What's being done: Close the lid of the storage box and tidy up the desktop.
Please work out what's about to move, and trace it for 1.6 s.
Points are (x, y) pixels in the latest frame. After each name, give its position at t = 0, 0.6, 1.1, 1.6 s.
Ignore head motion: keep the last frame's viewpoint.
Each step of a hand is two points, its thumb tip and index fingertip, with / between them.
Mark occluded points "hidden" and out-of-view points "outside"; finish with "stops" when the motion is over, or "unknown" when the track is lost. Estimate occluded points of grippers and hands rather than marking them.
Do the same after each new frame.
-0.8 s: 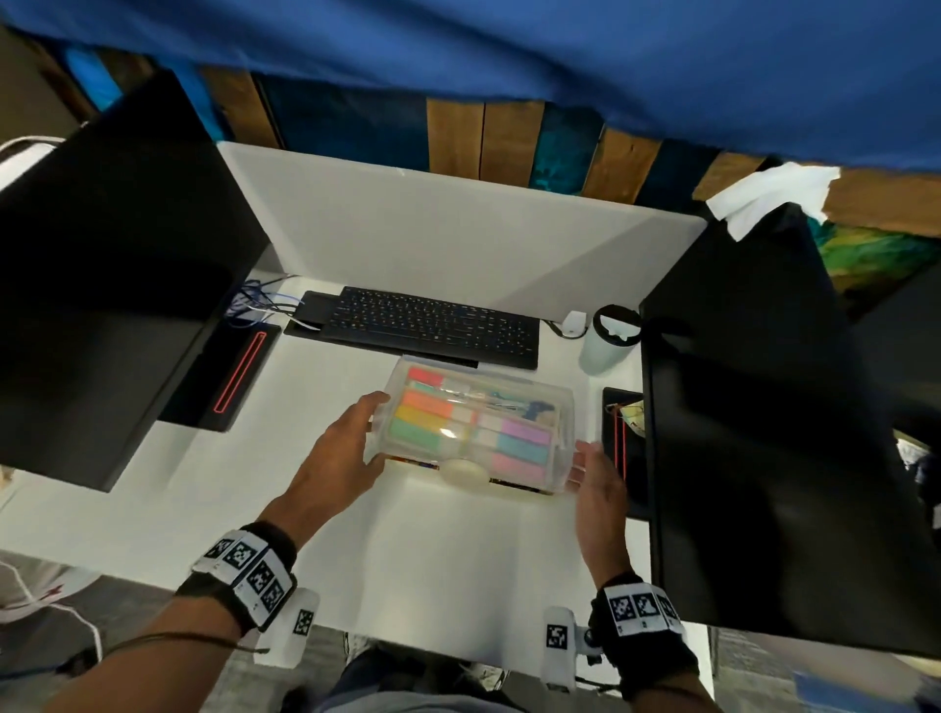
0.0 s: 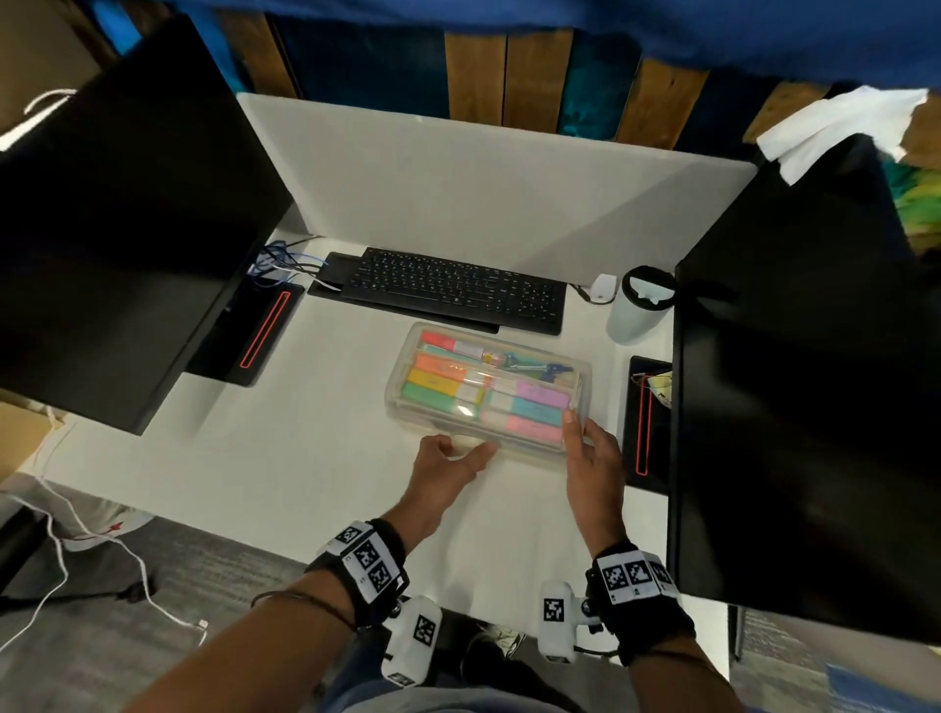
clear plastic storage box of highlighters: (488, 391) (490, 391) (488, 388) (495, 345)
left hand: (499, 445)/(459, 446) (451, 434)/(481, 461) (379, 387)/(393, 392) (420, 334)/(428, 341)
right hand: (573, 416)/(561, 414) (577, 419)/(564, 414) (575, 416)/(560, 411) (578, 359)/(558, 371)

